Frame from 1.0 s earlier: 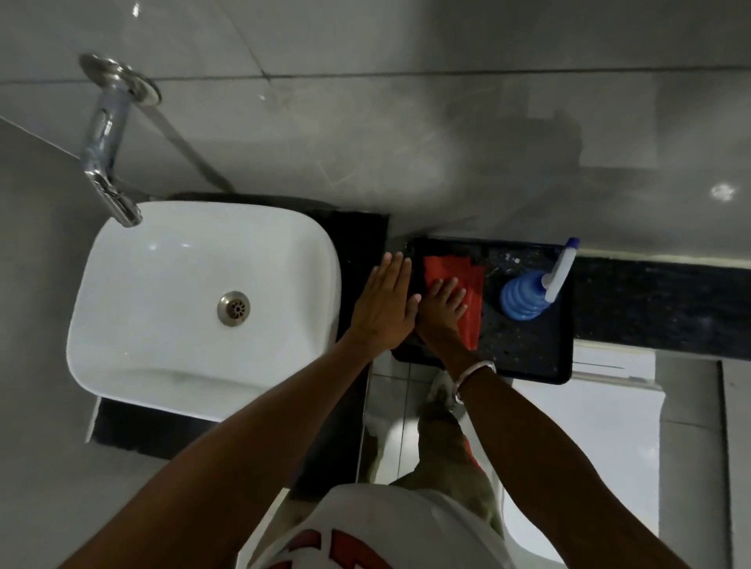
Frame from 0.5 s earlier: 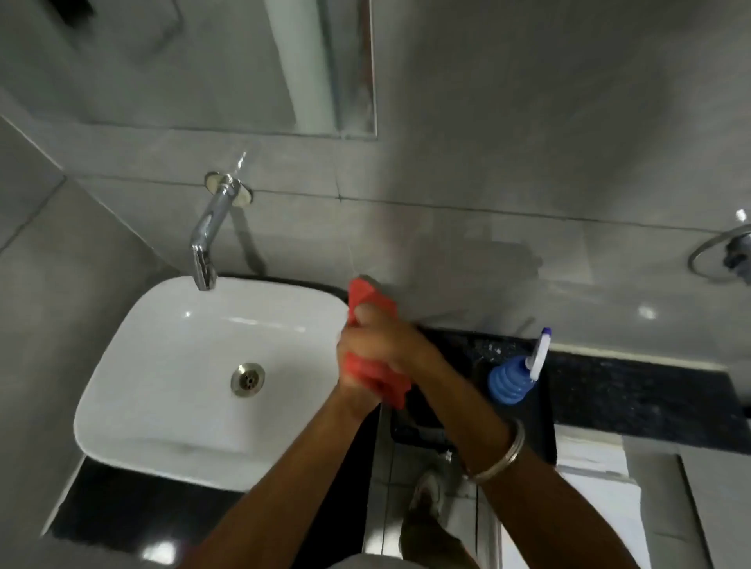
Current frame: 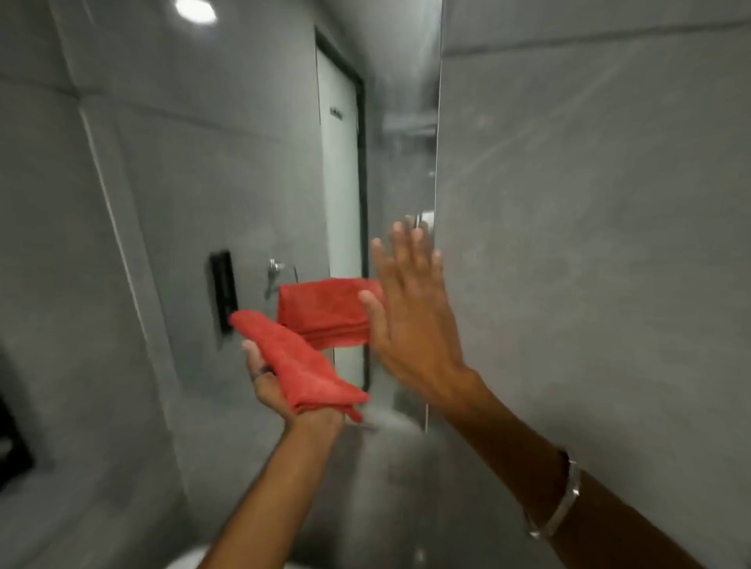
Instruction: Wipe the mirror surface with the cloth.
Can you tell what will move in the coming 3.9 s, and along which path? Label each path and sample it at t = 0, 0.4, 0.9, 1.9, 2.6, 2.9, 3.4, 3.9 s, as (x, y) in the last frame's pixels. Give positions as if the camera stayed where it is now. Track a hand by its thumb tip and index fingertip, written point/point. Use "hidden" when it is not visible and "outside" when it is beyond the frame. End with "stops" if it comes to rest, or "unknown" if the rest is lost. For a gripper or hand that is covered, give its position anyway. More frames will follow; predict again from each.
red cloth: (299, 366) (289, 82) (398, 1) (398, 373) (400, 92) (386, 35) (271, 60) (143, 102)
left hand: (256, 338)/(273, 316) (304, 29)/(240, 7) outside (438, 386)/(421, 344) (456, 72)/(423, 3) (431, 42)/outside (290, 63)/outside (144, 78)/(103, 42)
right hand: (369, 280)/(382, 229) (460, 135)/(498, 72) (463, 145)/(495, 80) (461, 327)/(477, 285) (470, 139)/(492, 78) (458, 138)/(486, 76) (445, 181)/(460, 122) (443, 186)/(461, 126)

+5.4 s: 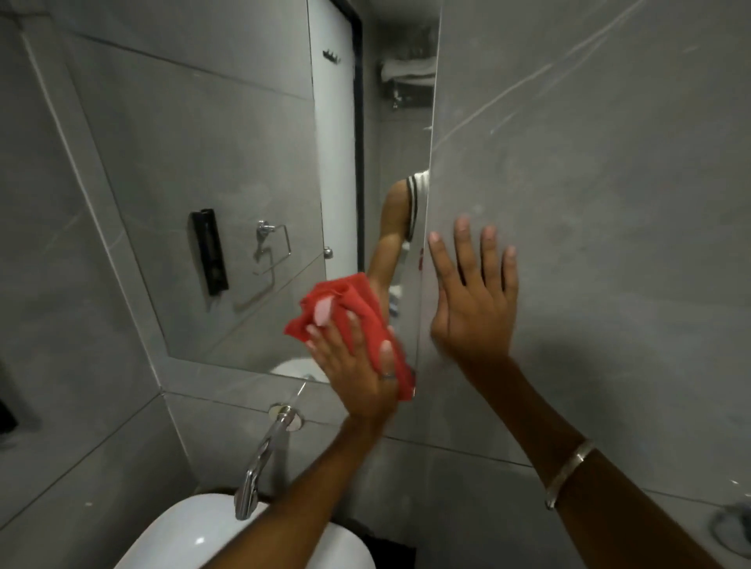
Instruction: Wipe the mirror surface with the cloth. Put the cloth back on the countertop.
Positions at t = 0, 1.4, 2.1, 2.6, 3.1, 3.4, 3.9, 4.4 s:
red cloth: (352, 333) outside (187, 251) (320, 330) (410, 273) (420, 458) outside outside
left hand: (379, 335)/(337, 304) outside (206, 254)/(170, 236) (350, 328)/(306, 310) (430, 303)/(430, 243) (416, 477)/(422, 418) outside outside
right hand: (450, 276)/(446, 228) (455, 137)/(476, 66) (449, 242)/(466, 189) (453, 244)/(463, 195) (510, 316)/(517, 276) (502, 462)/(490, 457) outside outside

